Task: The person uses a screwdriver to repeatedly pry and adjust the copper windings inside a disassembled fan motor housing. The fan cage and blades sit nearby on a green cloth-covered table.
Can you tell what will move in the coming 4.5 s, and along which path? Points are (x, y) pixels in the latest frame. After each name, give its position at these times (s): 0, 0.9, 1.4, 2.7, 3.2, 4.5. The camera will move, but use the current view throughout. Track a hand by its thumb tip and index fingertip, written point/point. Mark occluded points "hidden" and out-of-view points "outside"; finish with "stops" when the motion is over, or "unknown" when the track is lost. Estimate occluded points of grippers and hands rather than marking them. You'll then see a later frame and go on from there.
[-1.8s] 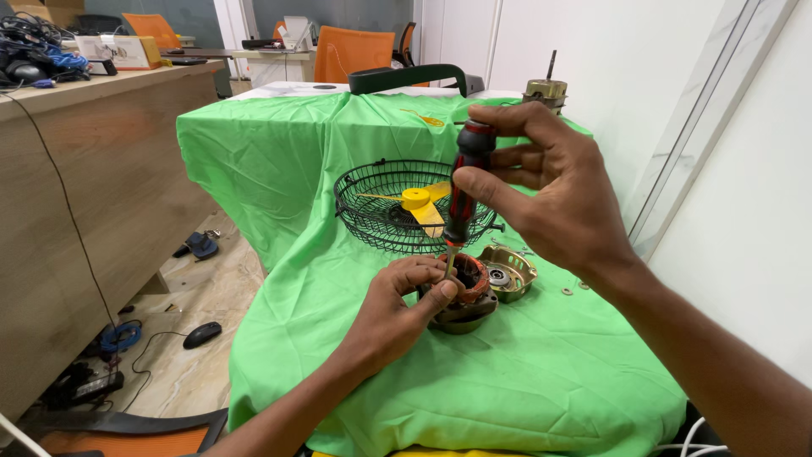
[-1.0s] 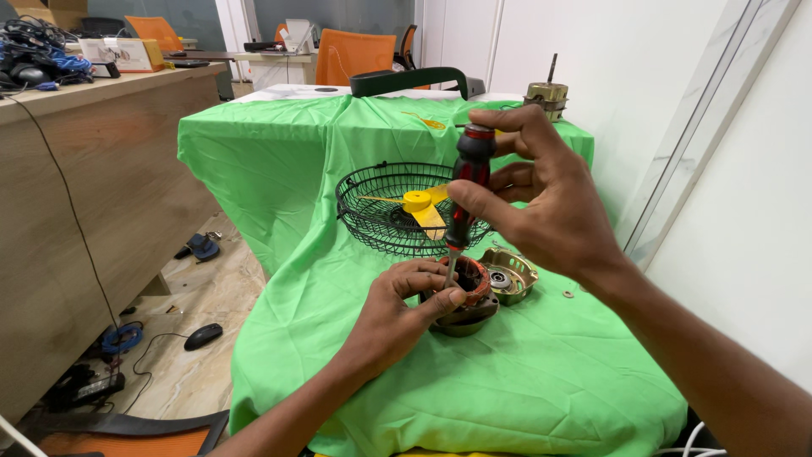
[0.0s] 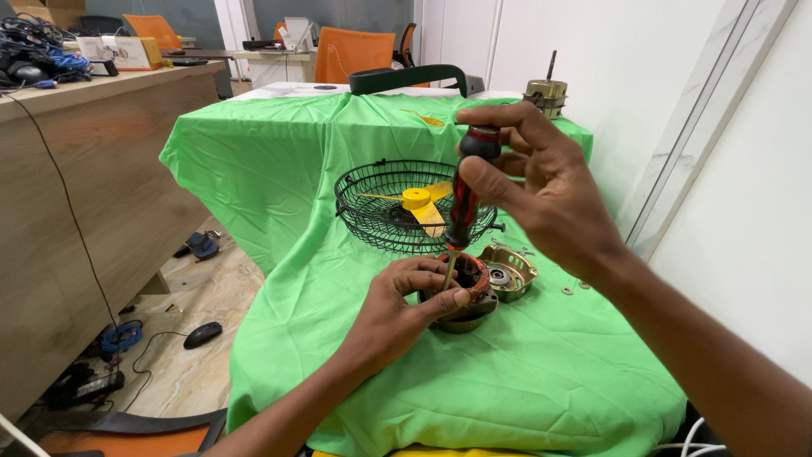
left hand: (463, 299)/(468, 287) (465, 302)/(462, 295) (454, 287)/(461, 285) (465, 307)/(467, 288) (468, 317)/(471, 290) (456, 295)/(464, 281)
right hand: (462, 166)/(461, 113) (453, 193)/(473, 131) (474, 190)/(453, 118) (468, 173)/(475, 105) (454, 186)/(457, 118) (455, 189)/(447, 122)

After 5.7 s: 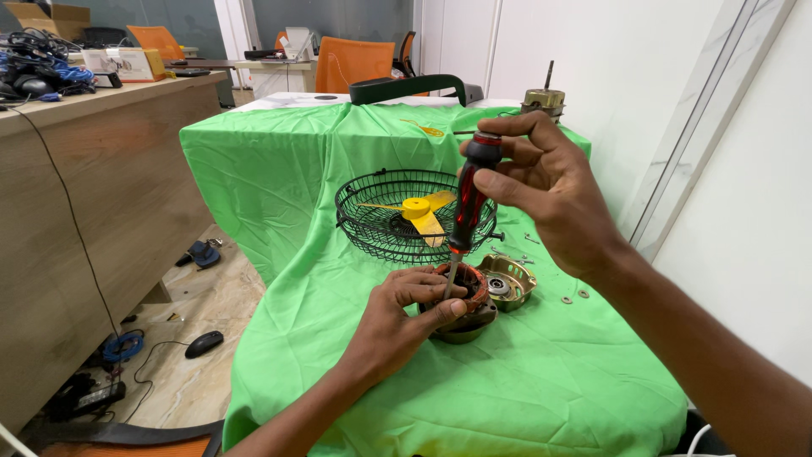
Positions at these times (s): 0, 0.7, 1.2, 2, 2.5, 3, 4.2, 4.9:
right hand: (477, 180)/(479, 136) (465, 191)/(479, 146) (452, 206)/(480, 139) (453, 193)/(487, 133) (473, 191)/(470, 138) (466, 182)/(490, 130) stops

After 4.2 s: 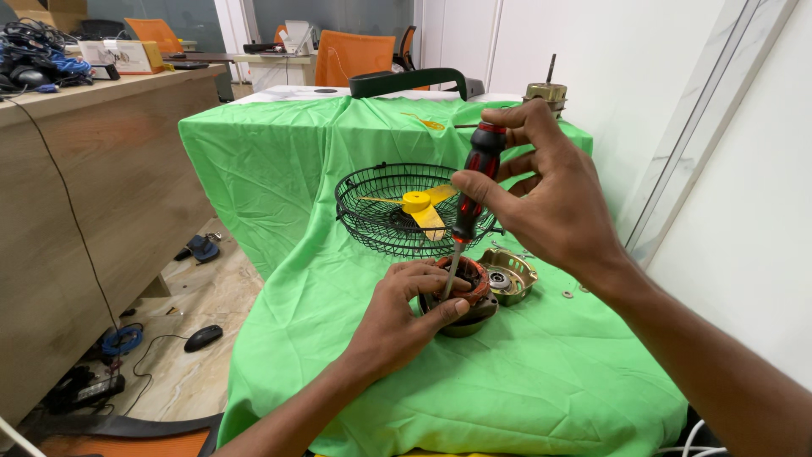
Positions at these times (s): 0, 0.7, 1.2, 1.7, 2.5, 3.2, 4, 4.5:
red and black screwdriver: (471, 208) (467, 207) (469, 210) (469, 209) (454, 204) (472, 207) (465, 206) (430, 207)
left hand: (466, 307)/(468, 285) (466, 311)/(470, 287) (465, 311)/(469, 286) (465, 313)/(469, 287) (461, 290)/(455, 297) (463, 290)/(456, 292) (450, 283)/(459, 279) (458, 293)/(432, 307)
right hand: (462, 182)/(491, 125) (466, 179)/(491, 125) (473, 171)/(481, 122) (488, 163)/(480, 118) (462, 193)/(464, 125) (468, 172)/(478, 117) (462, 176)/(468, 121) (442, 197)/(466, 161)

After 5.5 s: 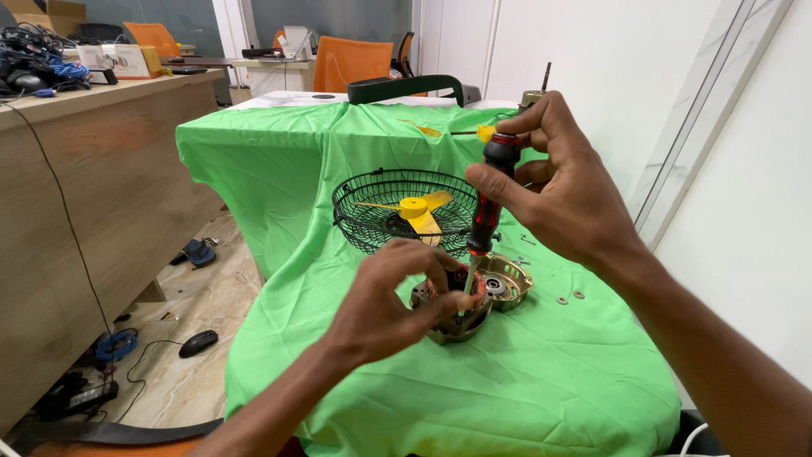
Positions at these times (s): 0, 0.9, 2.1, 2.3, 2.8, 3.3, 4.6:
left hand: (468, 303)/(436, 292) (42, 171)/(33, 163) (490, 316)/(478, 292) (487, 307)/(481, 291) (480, 328)/(475, 298) (465, 309)/(468, 297) (457, 285)/(471, 277)
right hand: (474, 173)/(511, 133) (474, 178)/(509, 136) (474, 179)/(504, 134) (477, 180)/(494, 135) (478, 177)/(493, 137) (489, 161)/(506, 140) (493, 157)/(509, 117)

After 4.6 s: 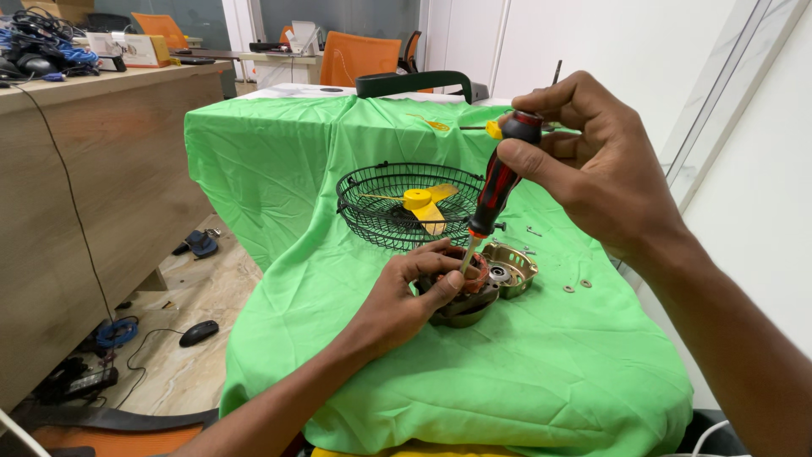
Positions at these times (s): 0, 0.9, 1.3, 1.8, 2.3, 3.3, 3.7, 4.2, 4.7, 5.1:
red and black screwdriver: (492, 198) (489, 202) (468, 199) (476, 204) (478, 205) (474, 206) (467, 207) (476, 208) stops
left hand: (461, 280)/(476, 272) (466, 285)/(470, 291) (468, 294)/(476, 286) (475, 299)/(469, 298) (479, 312)/(466, 306) (465, 301)/(451, 297) (468, 306)/(452, 299) (468, 310)/(463, 296) stops
right hand: (504, 150)/(521, 111) (461, 199)/(493, 116) (457, 197)/(488, 117) (463, 187)/(488, 118) (467, 187)/(490, 123) (483, 181)/(490, 113) (471, 189)/(476, 121) (472, 187)/(498, 115) (468, 179)/(494, 125) (473, 181)/(504, 115)

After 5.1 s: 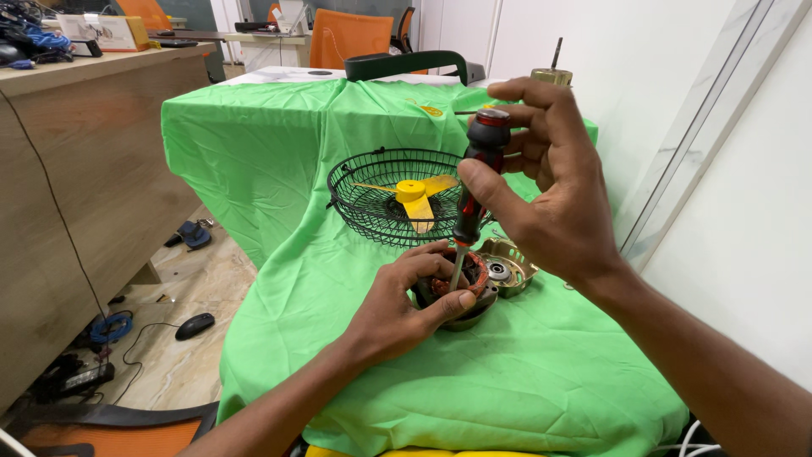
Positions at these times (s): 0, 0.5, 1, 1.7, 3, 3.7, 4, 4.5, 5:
left hand: (471, 302)/(459, 288) (470, 302)/(461, 288) (468, 305)/(462, 287) (470, 306)/(465, 283) (468, 307)/(461, 285) (460, 295)/(457, 292) (469, 294)/(451, 297) (457, 284)/(465, 282) (475, 284)/(461, 297)
right hand: (469, 171)/(501, 100) (483, 164)/(490, 110) (473, 158)/(499, 110) (484, 146)/(505, 117) (488, 148)/(518, 129) (466, 156)/(484, 117) (473, 153)/(489, 108) (472, 154)/(496, 119) (472, 154)/(479, 94)

